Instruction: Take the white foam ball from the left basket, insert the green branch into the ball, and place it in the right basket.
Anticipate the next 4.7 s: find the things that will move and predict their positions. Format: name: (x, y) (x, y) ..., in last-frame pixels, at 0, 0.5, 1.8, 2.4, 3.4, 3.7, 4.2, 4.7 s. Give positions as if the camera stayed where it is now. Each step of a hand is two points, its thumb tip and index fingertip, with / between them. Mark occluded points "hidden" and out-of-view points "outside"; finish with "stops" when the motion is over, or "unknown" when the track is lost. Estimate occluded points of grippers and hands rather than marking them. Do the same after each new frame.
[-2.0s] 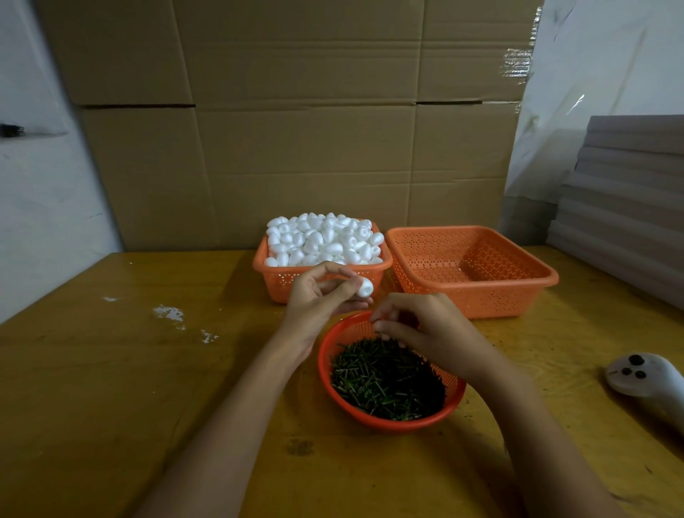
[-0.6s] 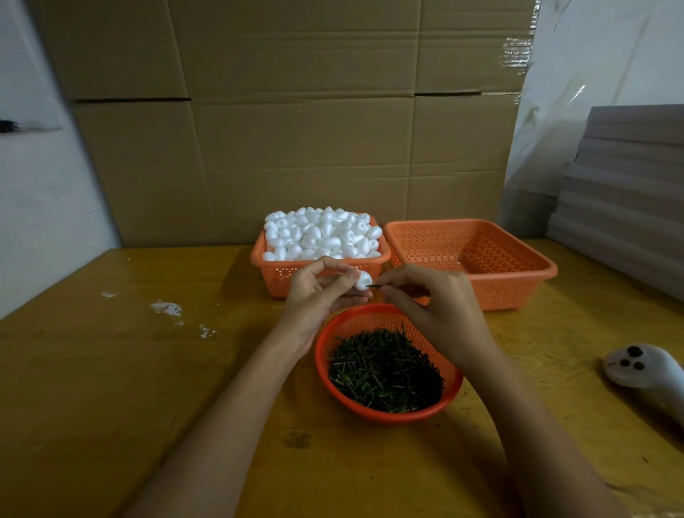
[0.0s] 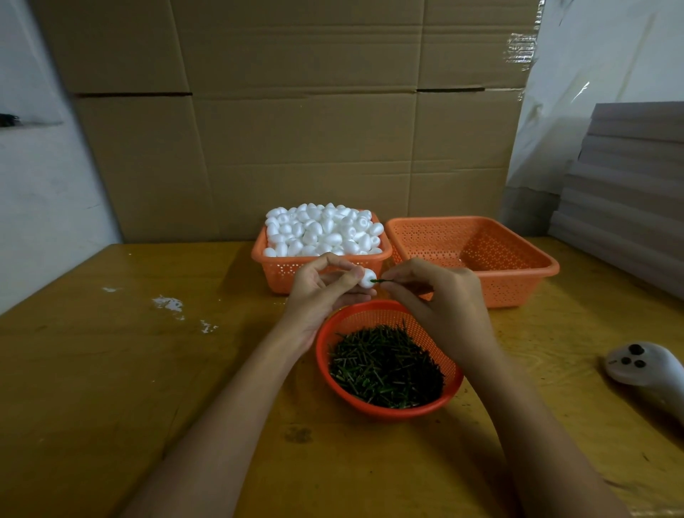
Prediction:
short green branch: (378, 281) (380, 280) (379, 284) (380, 286) (375, 293) stops
left hand: (365, 271)/(357, 269) (368, 275)/(356, 271) (376, 285)/(365, 269) (368, 281)/(371, 260) (374, 279)/(373, 261) (378, 285)/(376, 255) (377, 279)/(372, 254) (377, 279)/(372, 263)
right hand: (387, 284)/(387, 275) (387, 284)/(385, 274) (382, 287)/(385, 282) (382, 286)/(386, 284) (373, 303)/(392, 287) stops

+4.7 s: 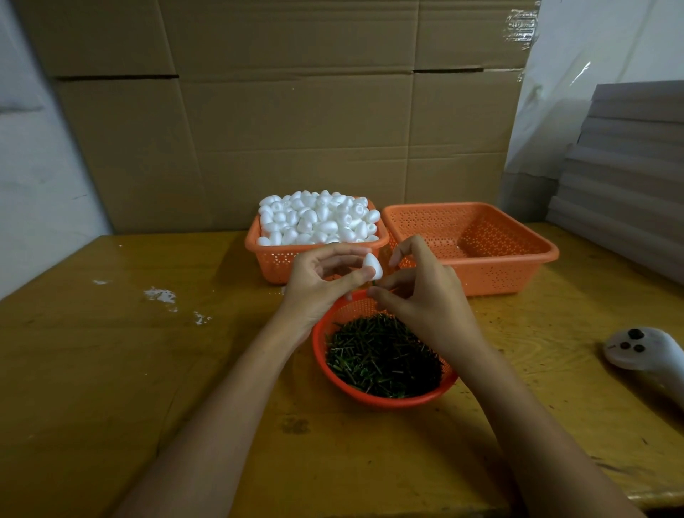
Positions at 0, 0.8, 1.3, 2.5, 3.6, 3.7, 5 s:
white foam ball: (372, 267) (462, 248) (461, 250) hidden hidden hidden hidden
short green branch: (372, 283) (470, 251) (468, 250) hidden hidden hidden hidden
left hand: (374, 267)/(369, 250) (339, 244)/(348, 235) (334, 242)/(346, 234) (332, 267)/(316, 235) (330, 266)/(305, 242) (331, 265)/(307, 239) (382, 276)/(389, 236)
right hand: (369, 292)/(394, 266) (468, 247)/(471, 246) (465, 243)/(473, 243) (461, 234)/(475, 223) (461, 231)/(477, 218) (460, 231)/(475, 219) (398, 253)/(392, 218)

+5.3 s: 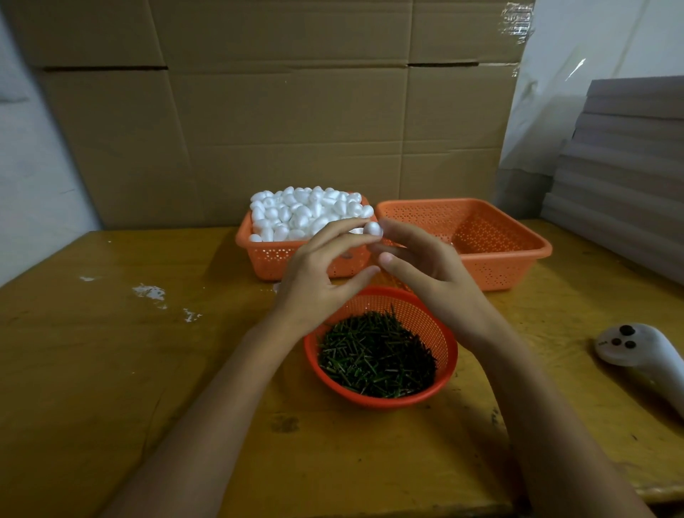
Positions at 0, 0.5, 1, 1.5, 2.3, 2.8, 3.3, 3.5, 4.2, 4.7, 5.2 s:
white foam ball: (373, 230) (355, 240) (369, 257) (371, 260) (365, 261) (367, 261) (361, 258) (360, 257) (359, 263) stops
left hand: (373, 263)/(373, 232) (358, 253)/(350, 237) (370, 269)/(361, 243) (373, 281)/(368, 246) (375, 276)/(368, 247) (372, 274)/(373, 245) (368, 269)/(365, 240) (365, 270)/(362, 246) (366, 278)/(359, 256) (367, 280)/(363, 255) (366, 279)/(367, 255)
right hand: (383, 261)/(378, 223) (369, 276)/(366, 235) (375, 270)/(378, 228) (372, 269)/(376, 247) (382, 265)/(382, 256) (389, 260)/(389, 257) stops

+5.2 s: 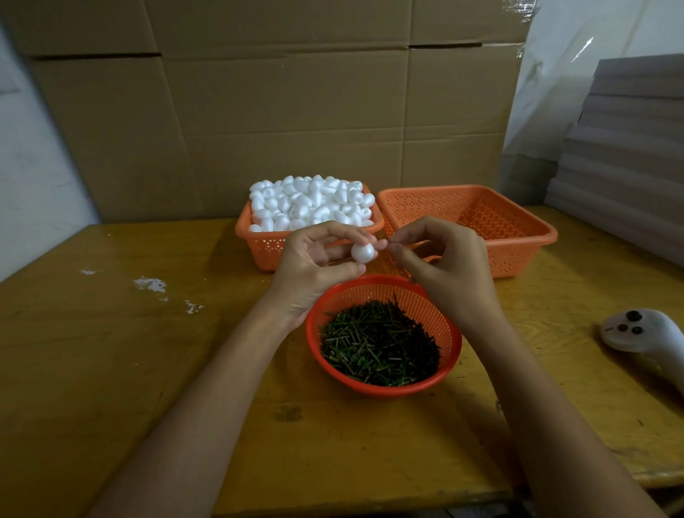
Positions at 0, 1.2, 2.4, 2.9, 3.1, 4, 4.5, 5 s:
white foam ball: (363, 252) (364, 249) (363, 245) (361, 239) (362, 240) (361, 237) (359, 232) (357, 232)
left hand: (368, 268)/(369, 243) (371, 263)/(364, 212) (367, 261)/(365, 235) (365, 248)/(366, 226) (365, 248)/(368, 225) (355, 240)/(367, 219) (349, 232)/(362, 209) (350, 225)/(361, 209)
right hand: (393, 247)/(392, 243) (394, 249)/(391, 243) (393, 248)/(392, 244) (393, 248)/(392, 244) (393, 248)/(392, 242) (390, 249)/(391, 244) (347, 341)/(348, 322) (352, 354)/(348, 333)

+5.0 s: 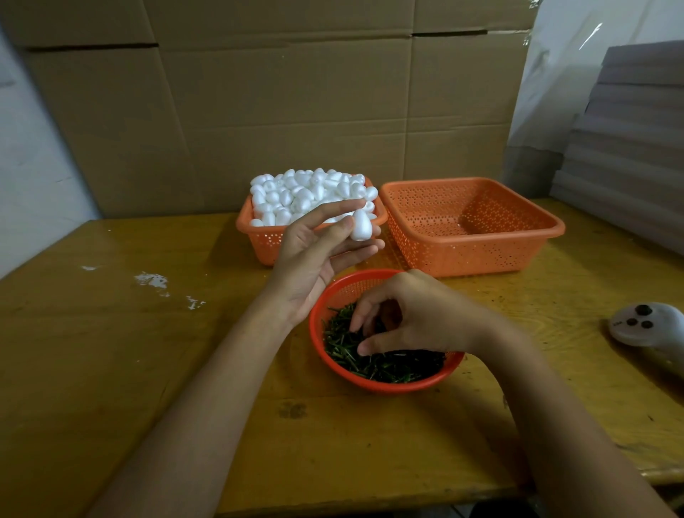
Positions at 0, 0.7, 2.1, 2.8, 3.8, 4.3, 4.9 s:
short green branch: hidden hidden (378, 233) (382, 237) (372, 247) stops
left hand: (353, 218)/(364, 202) (356, 227)/(357, 210) (351, 226)/(352, 214) (362, 237)/(356, 223) (360, 234)/(364, 217) stops
right hand: (357, 350)/(352, 329) (359, 320)/(364, 316) (392, 236)/(392, 225) (389, 239)/(389, 231) (376, 251)/(386, 248) (376, 249)/(384, 247) (373, 255)/(384, 250)

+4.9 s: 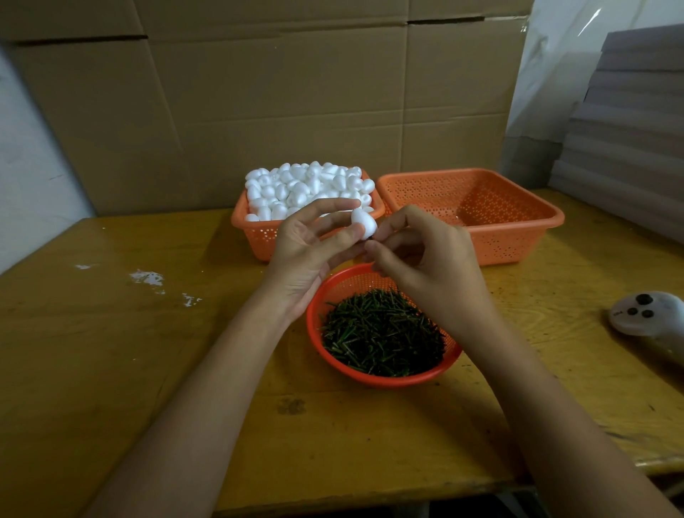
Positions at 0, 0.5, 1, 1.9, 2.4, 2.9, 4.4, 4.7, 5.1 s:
white foam ball: (363, 223) (364, 225) (364, 224) (475, 207) (472, 212) hidden hidden hidden hidden
short green branch: (366, 240) (368, 240) (374, 233) (487, 209) (484, 215) hidden hidden hidden hidden
left hand: (361, 228)/(359, 205) (363, 229)/(360, 209) (360, 227)/(358, 201) (377, 276)/(373, 268) (384, 289)/(382, 283) (299, 225)/(293, 198) (298, 230)/(279, 225) (297, 222)/(284, 211) (273, 209)/(257, 199)
right hand: (370, 248)/(381, 242) (365, 249)/(379, 243) (371, 240)/(384, 236) (486, 205)/(491, 203) (488, 208)/(490, 205) (487, 211)/(497, 196) (480, 195)/(496, 179) (471, 203)/(484, 191) (447, 231)/(454, 218)

